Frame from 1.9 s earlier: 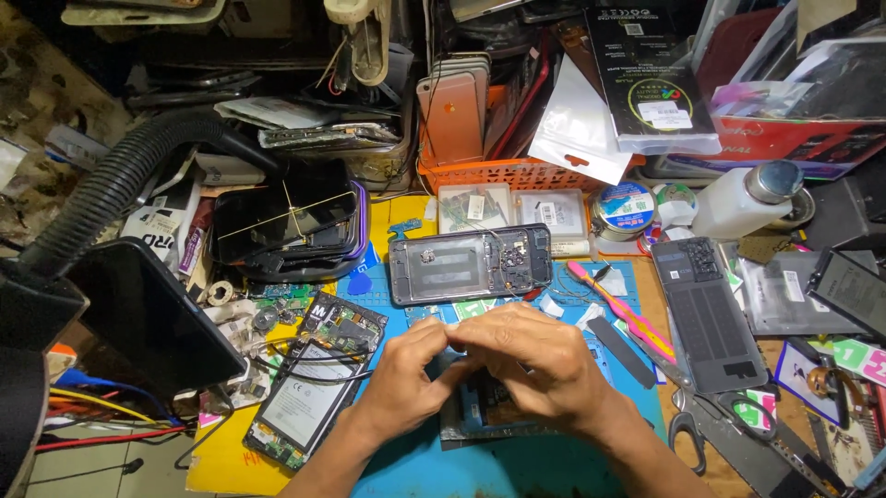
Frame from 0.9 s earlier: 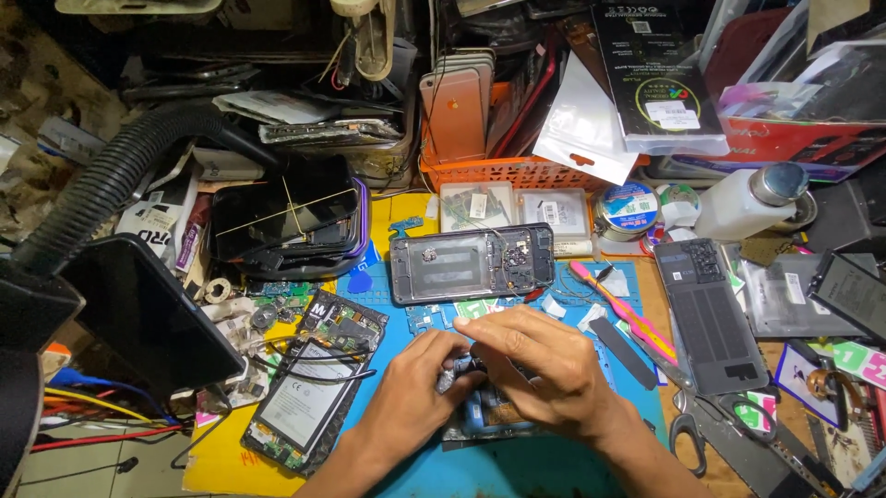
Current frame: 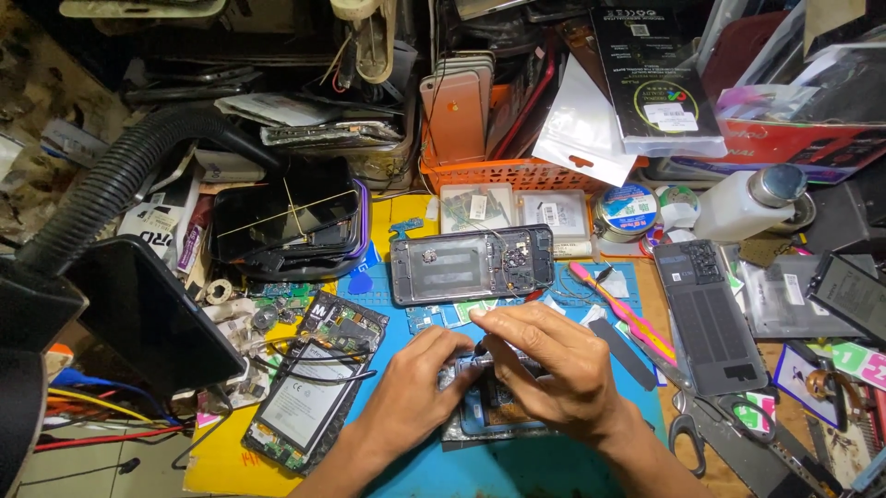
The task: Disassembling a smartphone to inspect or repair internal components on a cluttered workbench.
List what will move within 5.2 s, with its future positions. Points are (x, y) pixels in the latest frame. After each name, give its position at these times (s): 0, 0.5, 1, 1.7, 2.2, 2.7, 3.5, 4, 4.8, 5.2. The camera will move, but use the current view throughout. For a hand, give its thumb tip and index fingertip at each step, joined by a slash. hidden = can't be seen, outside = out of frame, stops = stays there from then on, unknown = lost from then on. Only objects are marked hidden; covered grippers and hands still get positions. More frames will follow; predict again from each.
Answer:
small precision screwdriver: (482, 349) (526, 319) (524, 322) (477, 366) (475, 370) (474, 370) hidden hidden hidden hidden
left hand: (482, 367)/(474, 352) (490, 344)/(482, 343) (479, 327)/(486, 314) (474, 416)/(471, 339) (475, 417)/(472, 338) (478, 418)/(473, 338) (468, 383)/(475, 378) (480, 377)/(468, 369) (480, 373)/(475, 358) (475, 381)/(468, 377)
right hand: (492, 339)/(479, 315) (541, 310)/(549, 288) (535, 316)/(535, 287) (477, 358)/(466, 334) (475, 360)/(462, 336) (469, 365)/(462, 337) (480, 361)/(461, 337) (479, 366)/(464, 338) (475, 364)/(463, 343) (477, 387)/(444, 360)

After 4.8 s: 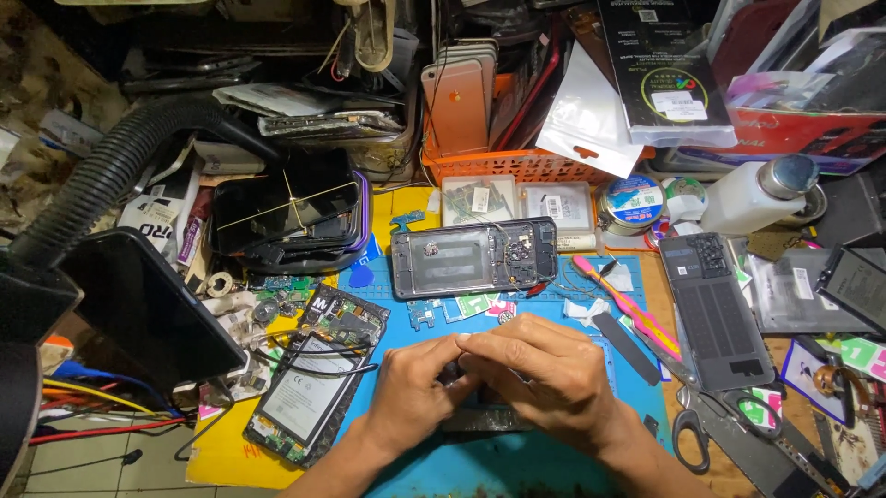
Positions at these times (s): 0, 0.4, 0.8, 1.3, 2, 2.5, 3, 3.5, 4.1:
left hand: (481, 367)/(476, 352) (476, 375)/(468, 371) (486, 382)/(485, 348) (484, 371)/(478, 359) (489, 374)/(468, 373) (475, 376)/(469, 363) (466, 373)/(465, 366) (486, 393)/(473, 353) (487, 394)/(471, 348)
right hand: (475, 358)/(463, 337) (477, 382)/(443, 354) (478, 371)/(454, 353) (466, 363)/(459, 340) (464, 366)/(465, 346) (460, 381)/(445, 341) (476, 377)/(443, 358) (465, 364)/(456, 338) (483, 367)/(457, 335)

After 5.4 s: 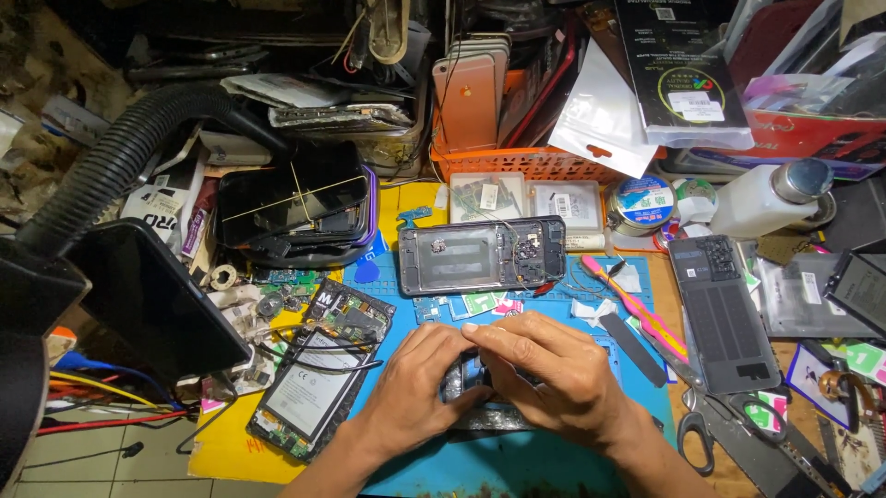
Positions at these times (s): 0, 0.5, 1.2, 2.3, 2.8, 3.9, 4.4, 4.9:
small precision screwdriver: (483, 362) (485, 363) (486, 364) (566, 314) (484, 347) hidden hidden hidden
left hand: (492, 386)/(483, 342) (491, 386)/(478, 348) (491, 388)/(484, 345) (520, 325)/(515, 308) (476, 394)/(465, 314) (464, 363)/(466, 357) (496, 390)/(473, 331) (491, 427)/(480, 326)
right hand: (488, 353)/(469, 329) (484, 355)/(468, 333) (497, 357)/(474, 329) (587, 303)/(598, 277) (483, 341)/(476, 316) (472, 351)/(450, 330) (467, 352)/(456, 323) (476, 357)/(459, 323)

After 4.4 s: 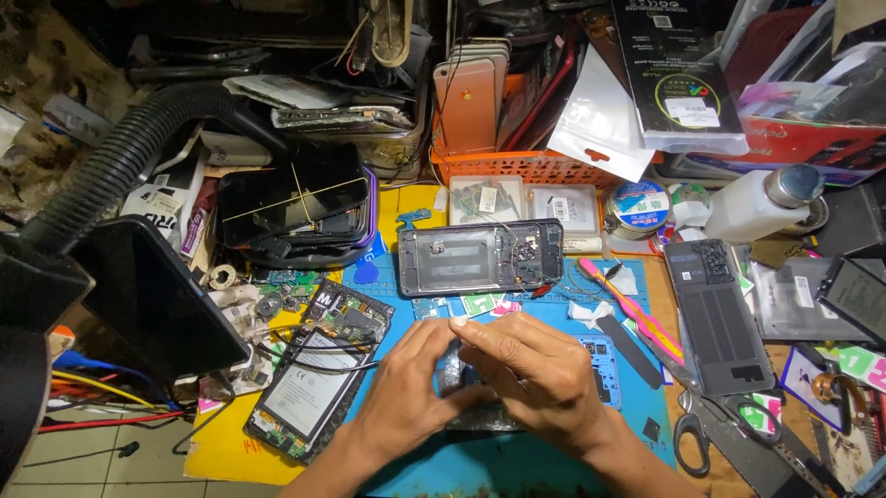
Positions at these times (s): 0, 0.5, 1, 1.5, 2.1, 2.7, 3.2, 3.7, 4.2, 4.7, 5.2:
small precision screwdriver: hidden hidden hidden hidden (475, 347) (478, 346) (509, 330) (561, 303) (491, 345) (472, 356) (471, 355)
left hand: (496, 390)/(473, 332) (490, 427)/(480, 327) (484, 423)/(485, 336) (490, 415)/(480, 328) (483, 411)/(485, 331) (487, 410)/(479, 315) (485, 353)/(483, 341) (519, 317)/(507, 309) (482, 389)/(472, 310) (484, 402)/(473, 323) (488, 403)/(475, 325)
right hand: (468, 352)/(457, 322) (477, 357)/(461, 322) (482, 368)/(454, 331) (469, 362)/(457, 321) (491, 354)/(466, 316) (482, 343)/(469, 310) (522, 324)/(531, 290) (581, 296)/(604, 266) (491, 342)/(484, 308) (472, 352)/(464, 319) (466, 353)/(460, 320)

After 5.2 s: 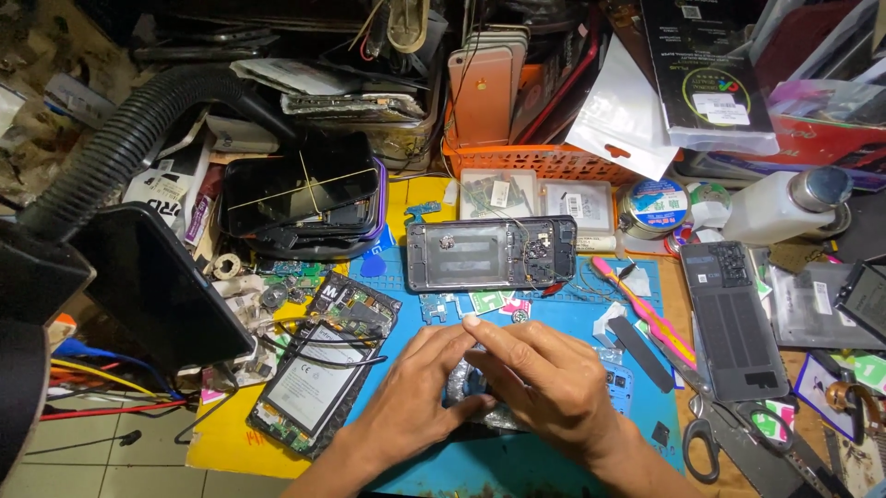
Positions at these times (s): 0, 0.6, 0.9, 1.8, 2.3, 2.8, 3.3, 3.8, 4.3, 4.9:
small precision screwdriver: (483, 358) (482, 357) (483, 357) (485, 357) (482, 357) (480, 365) (518, 342) (492, 359) (501, 347) (575, 311)
left hand: (496, 404)/(485, 324) (493, 402)/(489, 325) (499, 405)/(490, 325) (496, 401)/(488, 342) (493, 405)/(490, 339) (498, 403)/(491, 335) (488, 379)/(488, 327) (494, 398)/(484, 323) (490, 383)/(483, 327) (528, 315)/(518, 311)
right hand: (477, 355)/(473, 322) (484, 358)/(476, 320) (485, 354)/(478, 325) (492, 359)/(480, 315) (476, 371)/(469, 325) (489, 357)/(468, 330) (529, 327)/(530, 298) (494, 351)/(477, 323) (505, 340)/(506, 317) (596, 295)/(624, 273)

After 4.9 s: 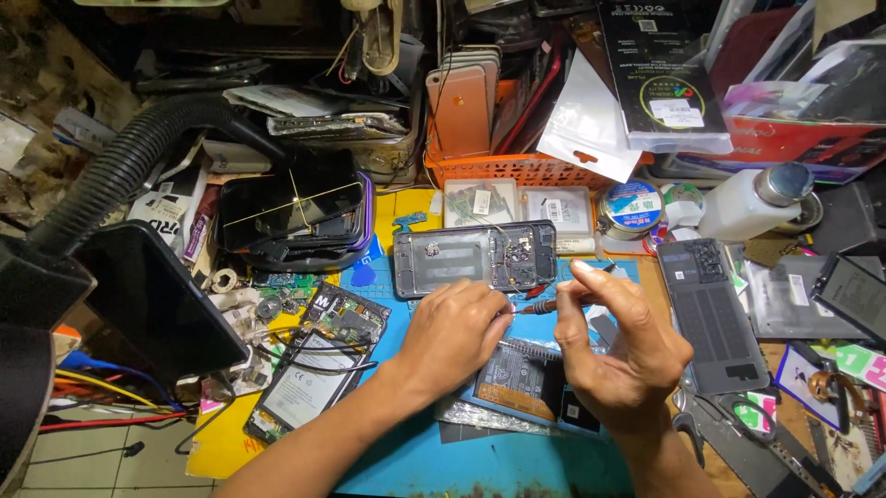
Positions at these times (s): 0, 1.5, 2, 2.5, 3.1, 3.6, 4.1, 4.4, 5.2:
small precision screwdriver: (541, 307) hidden hidden hidden hidden hidden hidden hidden (446, 372)
left hand: (509, 317)/(500, 314) (476, 409)/(471, 335) (473, 407)/(472, 337) (474, 406)/(471, 336) (451, 394)/(456, 365) (450, 384)/(462, 367) (459, 383)/(458, 360) (463, 406)/(461, 358) (466, 404)/(463, 357)
right hand: (561, 291)/(582, 269) (459, 368)/(440, 345) (455, 366)/(446, 346) (453, 380)/(432, 356) (444, 392)/(427, 347) (453, 378)/(439, 346) (458, 373)/(437, 352) (442, 391)/(434, 355) (465, 372)/(438, 345)

